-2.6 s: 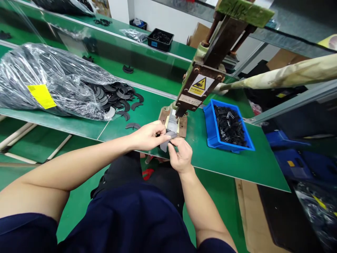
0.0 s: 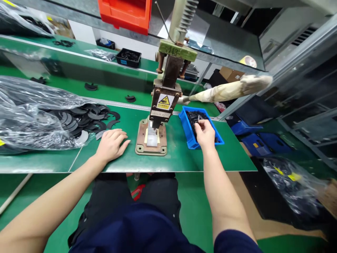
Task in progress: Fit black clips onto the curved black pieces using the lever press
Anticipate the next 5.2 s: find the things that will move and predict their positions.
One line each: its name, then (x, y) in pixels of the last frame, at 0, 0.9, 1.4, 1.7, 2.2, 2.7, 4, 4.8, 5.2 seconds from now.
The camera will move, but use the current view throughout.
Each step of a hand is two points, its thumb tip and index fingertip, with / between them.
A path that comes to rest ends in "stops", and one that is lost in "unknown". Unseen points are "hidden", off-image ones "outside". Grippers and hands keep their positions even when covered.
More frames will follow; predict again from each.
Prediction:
tape-wrapped press lever: (229, 91) (229, 91) (223, 92) (204, 117) (186, 127) stops
small black clip: (197, 123) (150, 159) (150, 132) stops
curved black piece: hidden hidden hidden hidden hidden (107, 131) (135, 125) (146, 130) (146, 131)
left hand: (127, 142)/(127, 139) (145, 163)/(148, 162) (145, 131)/(148, 131) (147, 132)/(150, 132) (127, 133)/(129, 129) (106, 134)/(110, 129) (140, 129)/(138, 129) (148, 131)/(145, 129) (146, 133)/(143, 134)
right hand: (194, 124)/(193, 123) (152, 164)/(155, 149) (287, 85)/(234, 62) (208, 122)/(209, 133) (182, 152)/(186, 157) (182, 152)/(186, 156) stops

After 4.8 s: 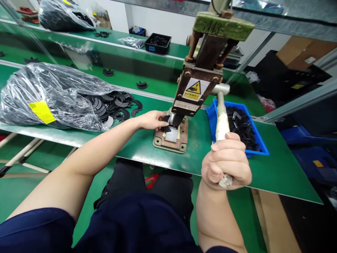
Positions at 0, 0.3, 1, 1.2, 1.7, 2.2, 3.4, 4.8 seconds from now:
curved black piece: hidden hidden hidden hidden hidden hidden (137, 104) (166, 121)
left hand: (169, 124)/(166, 122) (167, 127)/(163, 128) (175, 124)/(168, 123) (176, 125)/(171, 123) (175, 127)/(174, 123) (171, 116)/(166, 123) (138, 114)/(138, 113) (170, 122)/(163, 122)

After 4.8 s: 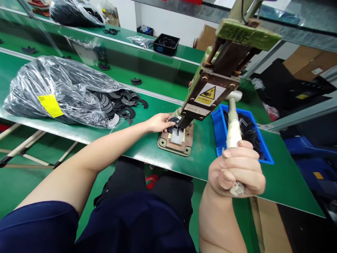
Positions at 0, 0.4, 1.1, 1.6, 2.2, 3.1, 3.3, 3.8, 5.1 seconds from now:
tape-wrapped press lever: (234, 134) (234, 133) (233, 133) (322, 85) (317, 87) stops
small black clip: (178, 129) (178, 129) (178, 129) (177, 128) (174, 154) (178, 162) (179, 162) (160, 114) hidden
curved black piece: (178, 131) (178, 131) (178, 131) (177, 127) (175, 157) (177, 157) (179, 158) (160, 114) (167, 92)
curved black piece: (172, 123) (172, 124) (171, 125) (171, 127) (166, 151) (171, 161) (172, 161) (157, 113) hidden
left hand: (177, 125)/(170, 124) (178, 125)/(171, 125) (177, 127)/(172, 127) (177, 125)/(173, 128) (175, 151)/(166, 152) (177, 156)/(164, 161) (179, 159)/(168, 155) (159, 109)/(155, 111) (166, 114)/(162, 119)

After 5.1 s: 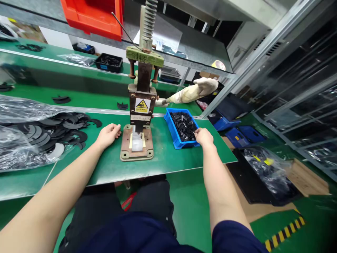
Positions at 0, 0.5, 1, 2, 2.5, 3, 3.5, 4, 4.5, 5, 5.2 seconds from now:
tape-wrapped press lever: (190, 93) (190, 93) (190, 93) (195, 88) (170, 127) (166, 127) stops
small black clip: (195, 133) (194, 129) (137, 167) (132, 136) stops
curved black piece: hidden hidden hidden hidden (90, 121) (94, 120) (112, 129) (125, 132) (131, 134) (131, 132) (132, 135)
left hand: (121, 125)/(119, 131) (118, 123)/(116, 129) (121, 162)/(121, 161) (130, 136)/(133, 135) (132, 136)/(136, 136) (94, 120)/(100, 114) (112, 133)/(112, 125) (133, 132)/(127, 134) (139, 133)/(134, 132) stops
right hand: (192, 132)/(197, 131) (193, 128)/(194, 127) (143, 169)/(145, 159) (237, 101)/(204, 90) (164, 147)/(166, 151) (162, 154)/(166, 156) stops

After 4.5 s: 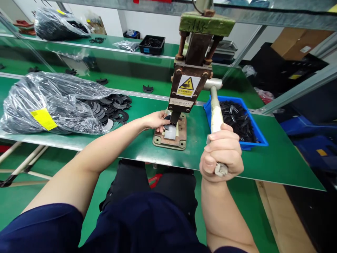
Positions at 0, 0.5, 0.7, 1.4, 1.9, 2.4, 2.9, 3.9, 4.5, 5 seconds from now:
tape-wrapped press lever: (216, 121) (217, 120) (217, 121) (216, 120) (215, 119) (215, 119) (214, 119) (213, 118) (211, 117) (210, 118)
curved black piece: hidden hidden hidden (121, 116) (122, 116) (132, 128) (146, 125) (161, 120) stops
left hand: (174, 123)/(170, 121) (174, 121)/(171, 122) (175, 122)/(171, 122) (166, 127)/(168, 125) (119, 123)/(122, 120) (131, 131)/(134, 125) (141, 126)/(144, 125) (168, 121)/(164, 123) (169, 122)/(163, 121) (170, 121)/(166, 124)
right hand: (206, 155)/(208, 158) (207, 155)/(208, 158) (209, 156)/(208, 158) (206, 154)/(210, 156) (204, 155)/(211, 157) (206, 155)/(211, 157) (206, 155)/(210, 157) (207, 155)/(213, 157) (207, 155)/(214, 157) (209, 153)/(216, 157)

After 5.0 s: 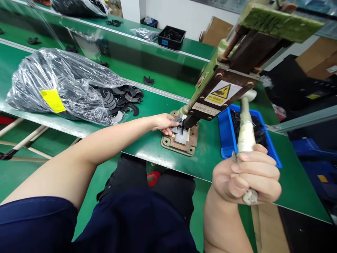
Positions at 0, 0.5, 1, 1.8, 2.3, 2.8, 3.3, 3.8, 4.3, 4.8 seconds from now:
tape-wrapped press lever: (246, 136) outside stops
small black clip: (183, 129) (179, 132) (180, 158) (180, 162) (168, 138) hidden hidden hidden hidden hidden
curved black piece: (183, 129) (179, 132) (182, 161) (181, 160) (169, 140) (176, 87) stops
curved black piece: (176, 124) (170, 130) (168, 157) (174, 170) (166, 139) hidden hidden hidden hidden hidden
small black clip: hidden hidden hidden hidden hidden hidden hidden (267, 144) (266, 142) (234, 154)
left hand: (183, 125)/(178, 126) (180, 128)/(171, 129) (182, 156)/(172, 155) (179, 155)/(163, 159) (172, 130)/(164, 135) (176, 89)/(173, 91) (172, 100)/(168, 109) (170, 113)/(166, 115) (170, 113)/(166, 115) (166, 112)/(162, 116)

